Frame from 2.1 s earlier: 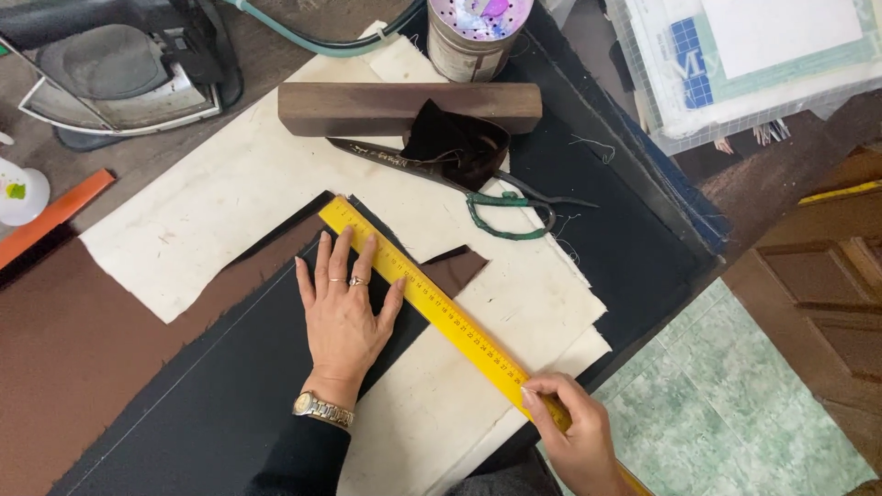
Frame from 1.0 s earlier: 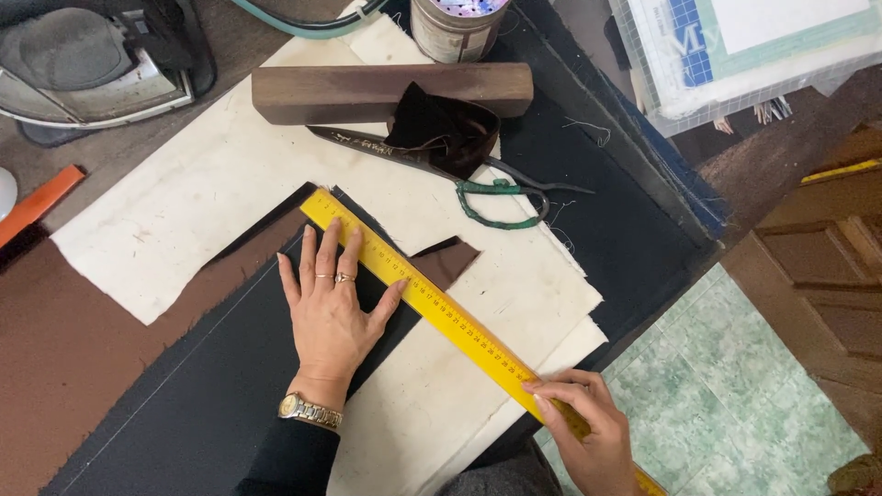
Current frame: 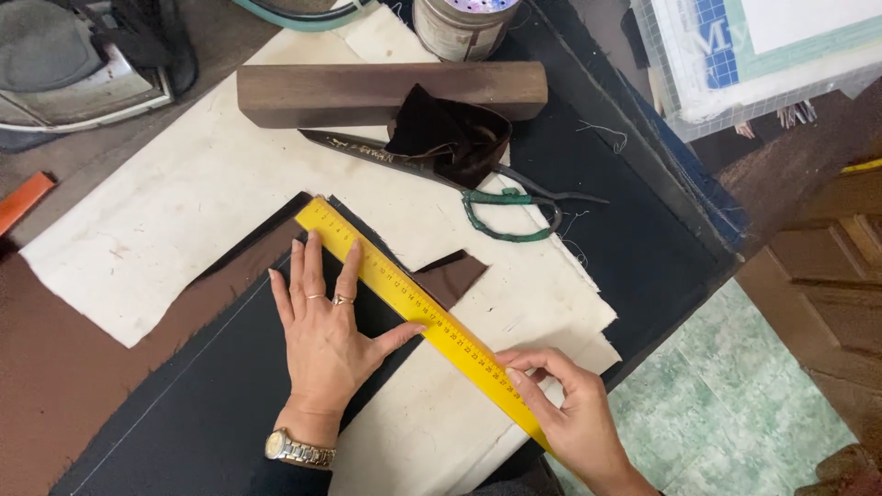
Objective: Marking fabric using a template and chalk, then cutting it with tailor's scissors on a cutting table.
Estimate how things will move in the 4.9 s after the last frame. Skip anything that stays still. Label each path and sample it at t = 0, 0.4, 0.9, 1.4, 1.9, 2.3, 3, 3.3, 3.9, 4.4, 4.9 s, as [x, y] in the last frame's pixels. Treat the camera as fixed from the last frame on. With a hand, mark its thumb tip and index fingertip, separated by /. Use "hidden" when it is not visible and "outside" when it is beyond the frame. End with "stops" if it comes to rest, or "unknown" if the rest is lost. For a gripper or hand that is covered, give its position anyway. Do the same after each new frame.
yellow ruler: [458, 346] [456, 337] [458, 331] [454, 331] [457, 334] [451, 330] [411, 348] [381, 367] [366, 372] [380, 394] [385, 412]
white tailor's chalk: hidden hidden hidden hidden hidden hidden hidden [339, 212] [412, 247] [471, 275] [384, 222]
right hand: [513, 374]/[508, 369] [515, 370]/[508, 363] [513, 373]/[506, 357] [513, 369]/[507, 356] [513, 370]/[508, 356] [516, 367]/[508, 356] [431, 266]/[426, 263] [350, 207]/[339, 207] [353, 211]/[342, 214] [483, 279]/[476, 263] [397, 214]/[398, 212]

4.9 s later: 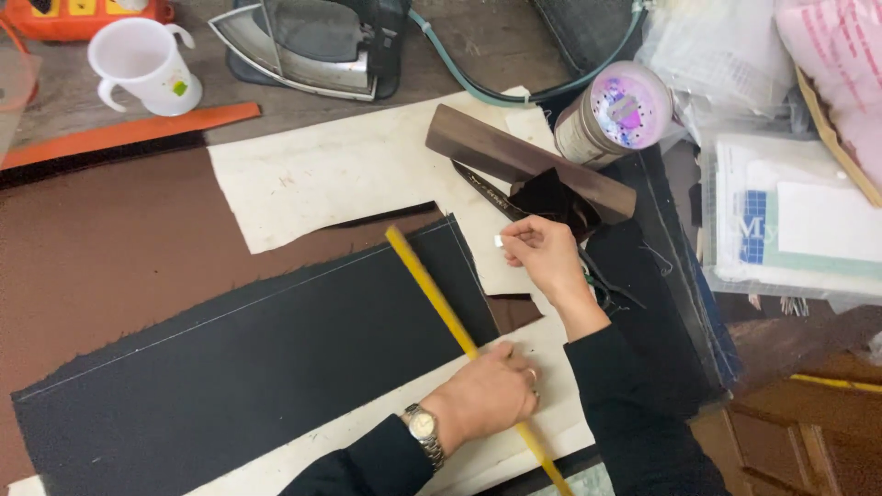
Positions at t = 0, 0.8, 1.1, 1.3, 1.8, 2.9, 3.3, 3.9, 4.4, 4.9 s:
yellow ruler: [481, 365] [133, 262] [131, 259] [134, 258] [210, 224] stops
green-handled tailor's scissors: [517, 209] [549, 245] [554, 247] [572, 262] [586, 320] [596, 471] [581, 453] [579, 448] [570, 446] [567, 440]
crumpled dark velvet scrap: [557, 201] [557, 201] [557, 201] [553, 230] stops
left hand: [510, 402]/[516, 394] [111, 255]/[84, 304] [117, 254]/[100, 263] [131, 259]/[110, 253] [367, 290]/[366, 250] [426, 303]/[416, 250] [427, 303]/[416, 249] stops
right hand: [504, 241]/[504, 240] [598, 287]/[583, 254] [601, 297]/[596, 256] [590, 309]/[599, 267] [575, 345]/[579, 350] [607, 484]/outside [583, 458]/outside [585, 455]/[568, 477] [577, 440]/[559, 472] [564, 449]/[572, 427]

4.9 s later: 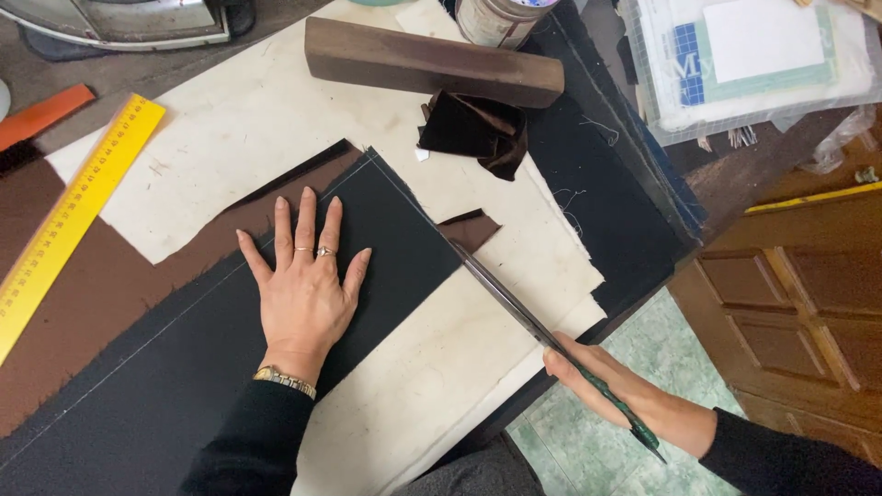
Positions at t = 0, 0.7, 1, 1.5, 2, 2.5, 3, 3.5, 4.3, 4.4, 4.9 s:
green-handled tailor's scissors: [553, 344] [551, 343] [553, 344] [539, 325] [525, 315] [532, 323] [539, 326] [515, 302] [513, 298] [512, 298] [490, 280]
right hand: [551, 354]/[557, 330] [545, 353]/[529, 327] [539, 354]/[539, 368] [531, 335]/[519, 338] [521, 323]/[523, 350] [515, 327]/[497, 316] [521, 325]/[506, 336] [496, 304]/[515, 330] [498, 302]/[530, 332] [497, 297]/[530, 329] [474, 283]/[506, 305]

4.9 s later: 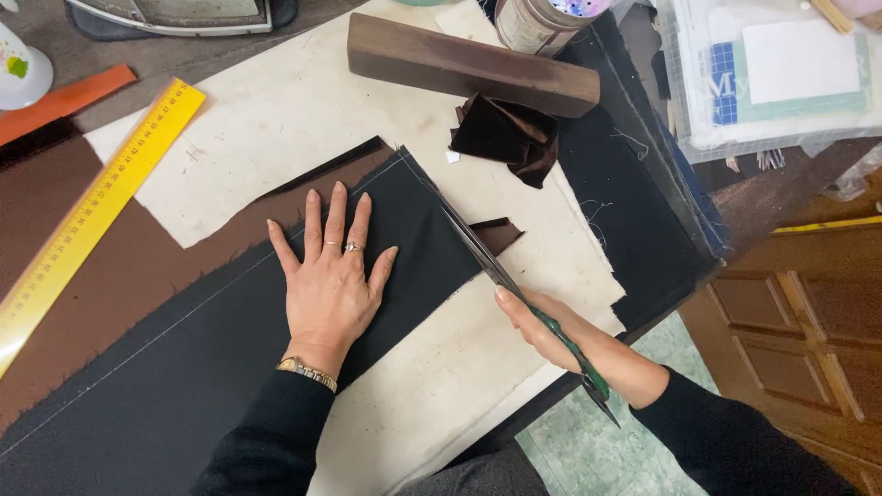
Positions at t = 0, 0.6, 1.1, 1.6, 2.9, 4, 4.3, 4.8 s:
green-handled tailor's scissors: [513, 288] [518, 288] [501, 271] [505, 270] [491, 238] [647, 239] [622, 232] [560, 187]
small brown fabric offcut: [499, 234] [499, 234] [499, 234] [499, 234] [499, 234] outside outside hidden
left hand: [394, 250]/[367, 195] [394, 251]/[366, 195] [395, 251]/[364, 195] [395, 252]/[365, 196] [397, 249]/[368, 194] [535, 16]/[516, 33] outside [438, 348]/[420, 311]
right hand: [497, 290]/[526, 314] [507, 282]/[528, 325] [486, 271]/[516, 302] [489, 270]/[522, 304] [479, 238]/[506, 274] [672, 257]/[629, 266] [606, 243]/[631, 256] [575, 227]/[584, 196]

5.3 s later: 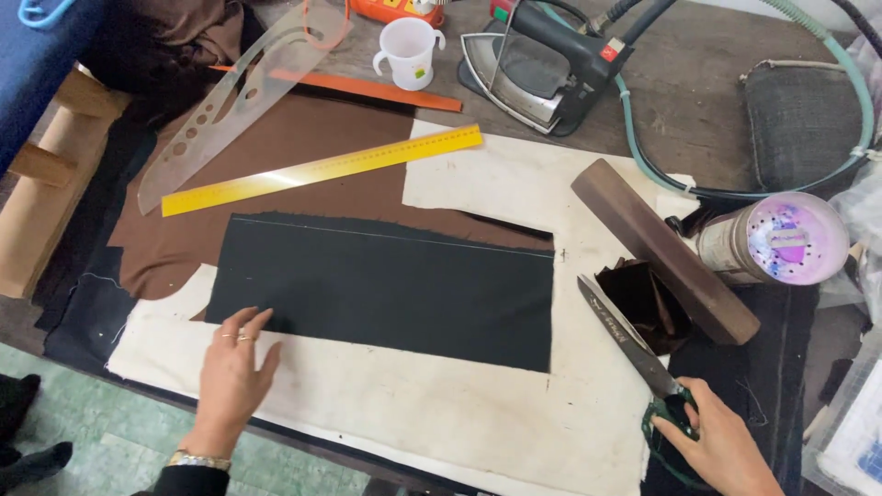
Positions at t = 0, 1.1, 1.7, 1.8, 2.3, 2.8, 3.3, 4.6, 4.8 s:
yellow ruler: [325, 169] [291, 144] stops
green-handled tailor's scissors: [657, 375] [666, 404] [565, 314] [554, 310] [560, 330] [525, 372] [536, 365] stops
black fabric template panel: [383, 292] [383, 292] [383, 292] [383, 292] [369, 294] [350, 305] stops
large brown fabric piece: [296, 158] [296, 158] [296, 158] [296, 158] [275, 188] [272, 189] [287, 195] [311, 181] [306, 179]
left hand: [280, 343]/[269, 308] [264, 164]/[246, 147] [227, 308]/[189, 305] [212, 307]/[171, 317] [205, 301]/[189, 304] [194, 302]/[184, 296] [237, 180]/[244, 158] [281, 155]/[269, 148] [277, 173]/[268, 177]
right hand: [657, 421]/[673, 389] [665, 444]/[675, 405] [546, 334]/[567, 334] [537, 334]/[558, 335] [544, 356]/[559, 357] [513, 397]/[528, 395] [516, 377]/[532, 383] stops

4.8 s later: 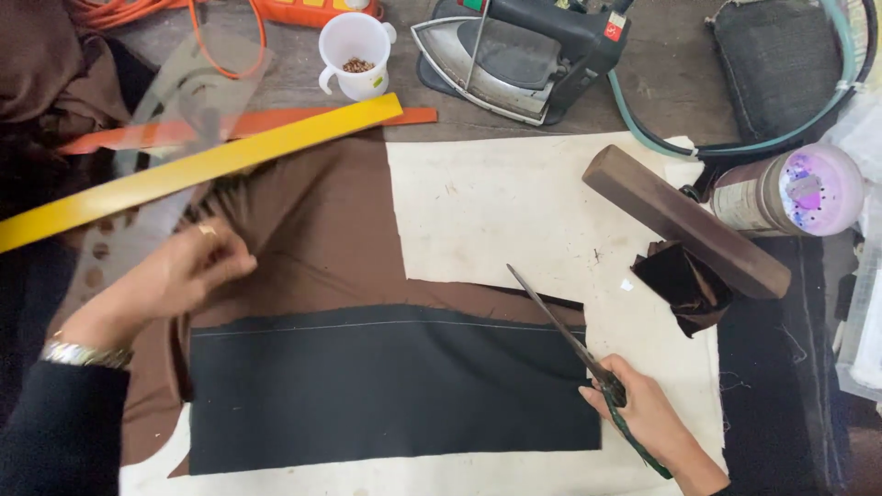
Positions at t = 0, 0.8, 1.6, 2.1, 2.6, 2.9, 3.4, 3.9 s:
yellow ruler: [190, 169] [215, 189] [230, 107] stops
green-handled tailor's scissors: [595, 369] [595, 371] [591, 366] [591, 369] [592, 367] [594, 367] [607, 296] [582, 242]
large brown fabric piece: [276, 245] [263, 264] [253, 268] [249, 272] [231, 261] [226, 256] stops
clear plastic French curve: [158, 158] [179, 144] [182, 134] [182, 134] [182, 134] [182, 134] [182, 134] hidden
left hand: [245, 255]/[234, 263] [176, 246]/[153, 175] [259, 251]/[253, 230] [326, 224]/[326, 207] [140, 204]/[125, 170] [341, 239]/[338, 219] [465, 362]/[463, 333] unknown
right hand: [582, 388]/[599, 392] [581, 388]/[602, 393] [580, 387]/[601, 392] [579, 389]/[600, 394] [579, 388]/[602, 392] [580, 385]/[601, 392] [590, 326]/[608, 318] [578, 271]/[584, 260]

